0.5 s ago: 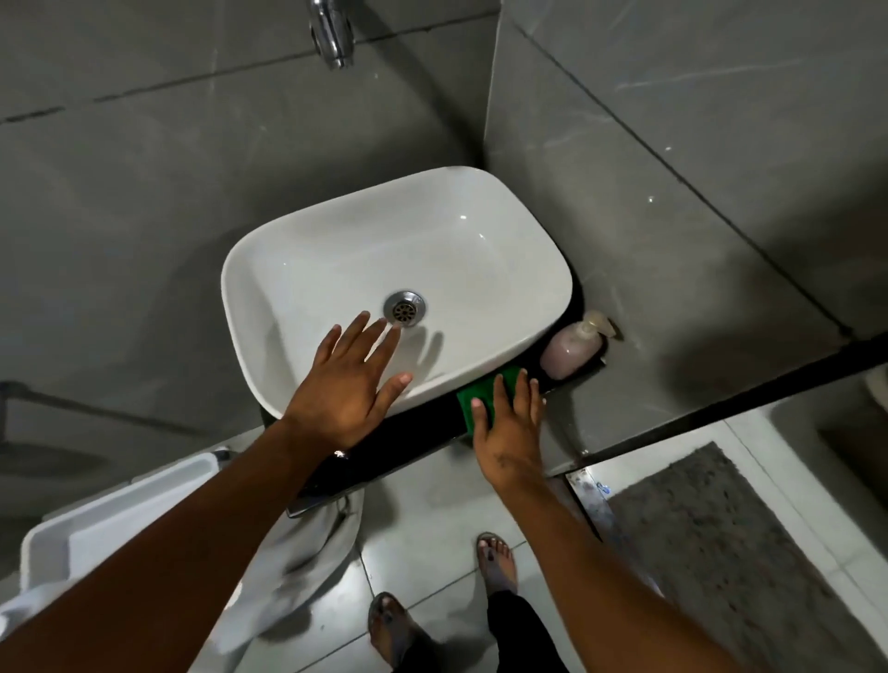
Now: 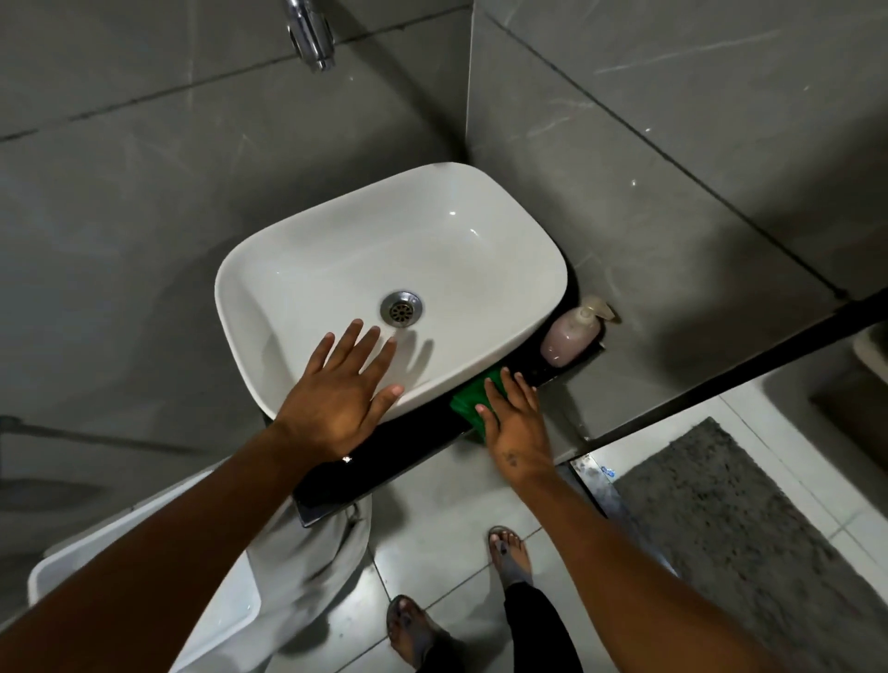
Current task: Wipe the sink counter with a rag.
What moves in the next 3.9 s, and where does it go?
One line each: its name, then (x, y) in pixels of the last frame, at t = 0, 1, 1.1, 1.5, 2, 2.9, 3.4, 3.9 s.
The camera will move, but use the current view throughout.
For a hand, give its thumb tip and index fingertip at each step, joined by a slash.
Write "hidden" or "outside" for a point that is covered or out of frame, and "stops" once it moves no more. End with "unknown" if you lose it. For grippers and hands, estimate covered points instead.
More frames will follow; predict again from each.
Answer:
green rag: (480, 402) (387, 455) (350, 452) (358, 453) (477, 400) (386, 445) (280, 493) (181, 587)
left hand: (394, 386)/(387, 341) (303, 397)/(306, 345) (300, 395)/(304, 341) (320, 400)/(310, 339) (342, 407)/(335, 342) (352, 401)/(343, 339) (178, 528)/(139, 504) (192, 637)/(159, 631)
right hand: (486, 411)/(492, 389) (390, 465)/(394, 439) (337, 494)/(331, 452) (344, 483)/(333, 453) (483, 404)/(482, 385) (368, 464)/(390, 430) (286, 509)/(282, 471) (193, 590)/(171, 575)

